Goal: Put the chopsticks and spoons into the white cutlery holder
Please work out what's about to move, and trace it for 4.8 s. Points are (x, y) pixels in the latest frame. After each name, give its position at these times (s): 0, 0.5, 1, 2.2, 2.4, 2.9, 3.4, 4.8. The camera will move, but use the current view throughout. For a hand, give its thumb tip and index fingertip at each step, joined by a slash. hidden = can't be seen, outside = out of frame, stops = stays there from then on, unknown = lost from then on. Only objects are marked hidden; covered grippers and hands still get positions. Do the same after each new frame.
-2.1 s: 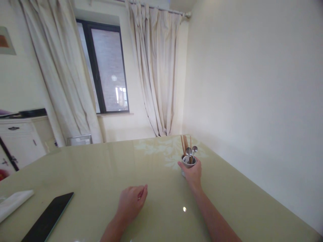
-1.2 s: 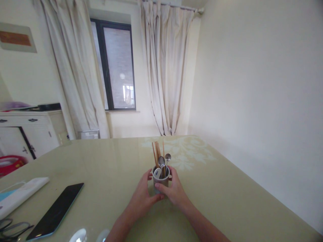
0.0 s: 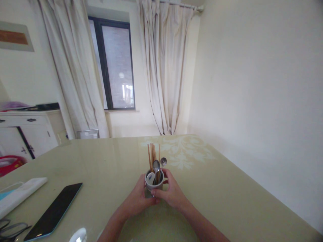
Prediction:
white cutlery holder: (154, 186) (154, 195) (153, 203) stops
bunch of wooden chopsticks: (150, 159) (149, 164) (148, 167) (147, 169) (146, 169) (110, 167) (125, 189) hidden
pair of metal spoons: (159, 169) (159, 175) (159, 180) stops
white ceramic spoon: (150, 179) (150, 187) (149, 191) stops
left hand: (157, 200)/(156, 175) (148, 212)/(154, 177) (150, 175)/(149, 176) (153, 176)/(152, 176) (151, 175)/(151, 175) (105, 164)/(105, 164) (129, 174)/(130, 175) (152, 164)/(155, 161)
right hand: (152, 192)/(158, 171) (152, 205)/(154, 177) (152, 216)/(151, 178) (153, 219)/(151, 180) (153, 219)/(151, 179) (152, 219)/(152, 184) (153, 218)/(151, 184) (152, 218)/(151, 178)

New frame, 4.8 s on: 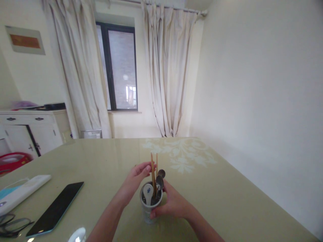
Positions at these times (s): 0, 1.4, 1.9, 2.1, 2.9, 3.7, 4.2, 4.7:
bunch of wooden chopsticks: (154, 175) (113, 168) (113, 168) (112, 169) (123, 189) (123, 190) hidden hidden
left hand: (152, 166)/(155, 164) (115, 158)/(115, 158) (120, 168)/(119, 169) (117, 170)/(115, 169) (122, 183)/(123, 184) (121, 181)/(121, 183) (128, 184)/(127, 181) (154, 180)/(160, 166)

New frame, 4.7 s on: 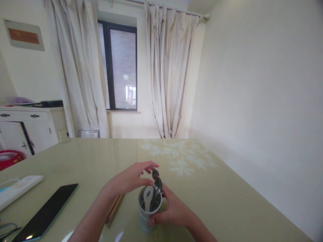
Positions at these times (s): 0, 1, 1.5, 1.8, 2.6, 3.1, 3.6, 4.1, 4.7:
white cutlery holder: (150, 211) (150, 210) (150, 210) (150, 210) (150, 204) (153, 199) (153, 199) (153, 198) (157, 189)
bunch of wooden chopsticks: (116, 205) (116, 205) (116, 205) (116, 205) (116, 205) (116, 205) (116, 205) (116, 205) (122, 192)
pair of metal spoons: (157, 184) (132, 155) (107, 175) (110, 175) (111, 189) (111, 189) (111, 189) (111, 189) (123, 174)
white ceramic spoon: (148, 196) (150, 196) (150, 196) (150, 196) (150, 191) (142, 164) (118, 180) (121, 177) (119, 176)
left hand: (153, 184)/(160, 168) (124, 142)/(122, 141) (113, 159)/(117, 158) (113, 168)/(116, 167) (146, 167)/(148, 167) (141, 154)/(140, 155) (125, 170)/(124, 170) (136, 155)/(135, 157) (125, 179)/(121, 170)
right hand: (150, 230)/(149, 185) (150, 230)/(151, 194) (150, 230)/(151, 195) (150, 230)/(150, 194) (148, 217)/(151, 190) (151, 209)/(155, 186) (151, 207)/(155, 185) (151, 208)/(154, 187) (154, 196)/(158, 178)

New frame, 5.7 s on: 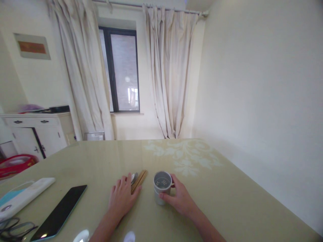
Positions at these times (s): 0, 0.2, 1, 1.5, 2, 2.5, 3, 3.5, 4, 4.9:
white cutlery holder: (163, 189) (162, 188) (152, 189) (156, 192) (166, 200) (168, 206) (164, 215) stops
bunch of wooden chopsticks: (136, 185) (137, 185) (136, 195) (140, 201) (150, 193) (153, 191) hidden hidden hidden hidden
pair of metal spoons: (135, 177) (135, 177) (141, 179) (145, 183) (148, 183) (149, 182) (124, 216) stops
white ceramic spoon: (131, 178) (132, 178) (136, 180) (139, 187) (140, 183) (139, 180) (142, 189) stops
wooden chopstick: hidden hidden hidden hidden hidden hidden (153, 176) (166, 163) (172, 173) (161, 186)
left hand: (137, 185)/(131, 174) (137, 186)/(131, 175) (142, 194)/(138, 179) (147, 199)/(146, 185) (152, 199)/(150, 184) (150, 201)/(150, 202) (147, 189)/(147, 193) (160, 169)/(162, 169) (149, 192)/(150, 194) (160, 185)/(160, 188)
right hand: (160, 194)/(163, 179) (159, 195)/(162, 179) (149, 197)/(154, 180) (156, 201)/(159, 182) (167, 213)/(167, 186) (172, 228)/(169, 196) (177, 205)/(169, 177) (166, 167)/(161, 164) (173, 164)/(171, 166) (162, 179)/(159, 185)

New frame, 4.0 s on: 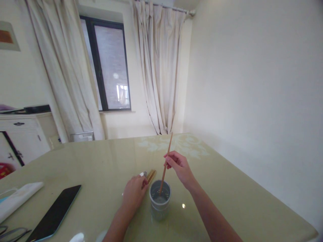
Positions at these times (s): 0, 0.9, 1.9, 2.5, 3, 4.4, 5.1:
wooden chopstick: (166, 165) (156, 177) stops
wooden chopstick: hidden (157, 171) (162, 172) (158, 177) stops
wooden chopstick: hidden hidden hidden (149, 177) (160, 171) (159, 176) (159, 176)
wooden chopstick: hidden hidden hidden hidden hidden (149, 178) (172, 163)
left hand: (145, 185)/(146, 187) (155, 177)/(155, 180) (145, 186)/(144, 189) (147, 181)/(146, 186) (156, 178)/(157, 178) (147, 188)/(148, 189) (146, 174)/(146, 179)
right hand: (166, 157)/(165, 159) (157, 171)/(154, 178) (161, 167)/(160, 167) (160, 168)/(158, 175) (157, 172)/(155, 174) (161, 168)/(158, 175) (179, 156)/(177, 159)

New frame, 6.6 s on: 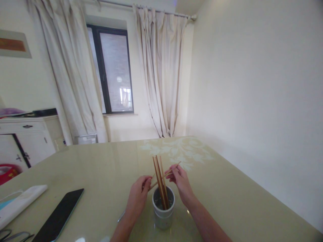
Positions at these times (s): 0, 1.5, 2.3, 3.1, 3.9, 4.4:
pair of metal spoons: (122, 217) (122, 217) hidden hidden (143, 180) (141, 185)
wooden chopstick: (165, 176) (152, 186) (152, 186) (155, 180) hidden hidden
wooden chopstick: hidden (152, 182) (167, 169) (164, 180) hidden hidden
left hand: (150, 179)/(153, 181) (151, 185)/(151, 188) (147, 173)/(152, 176) (164, 177)/(166, 178) (133, 189)/(134, 190) (127, 191)/(129, 186)
right hand: (172, 165)/(170, 170) (168, 168)/(167, 173) (177, 163)/(175, 164) (162, 175)/(161, 178) (170, 188)/(162, 190) (167, 189)/(161, 193)

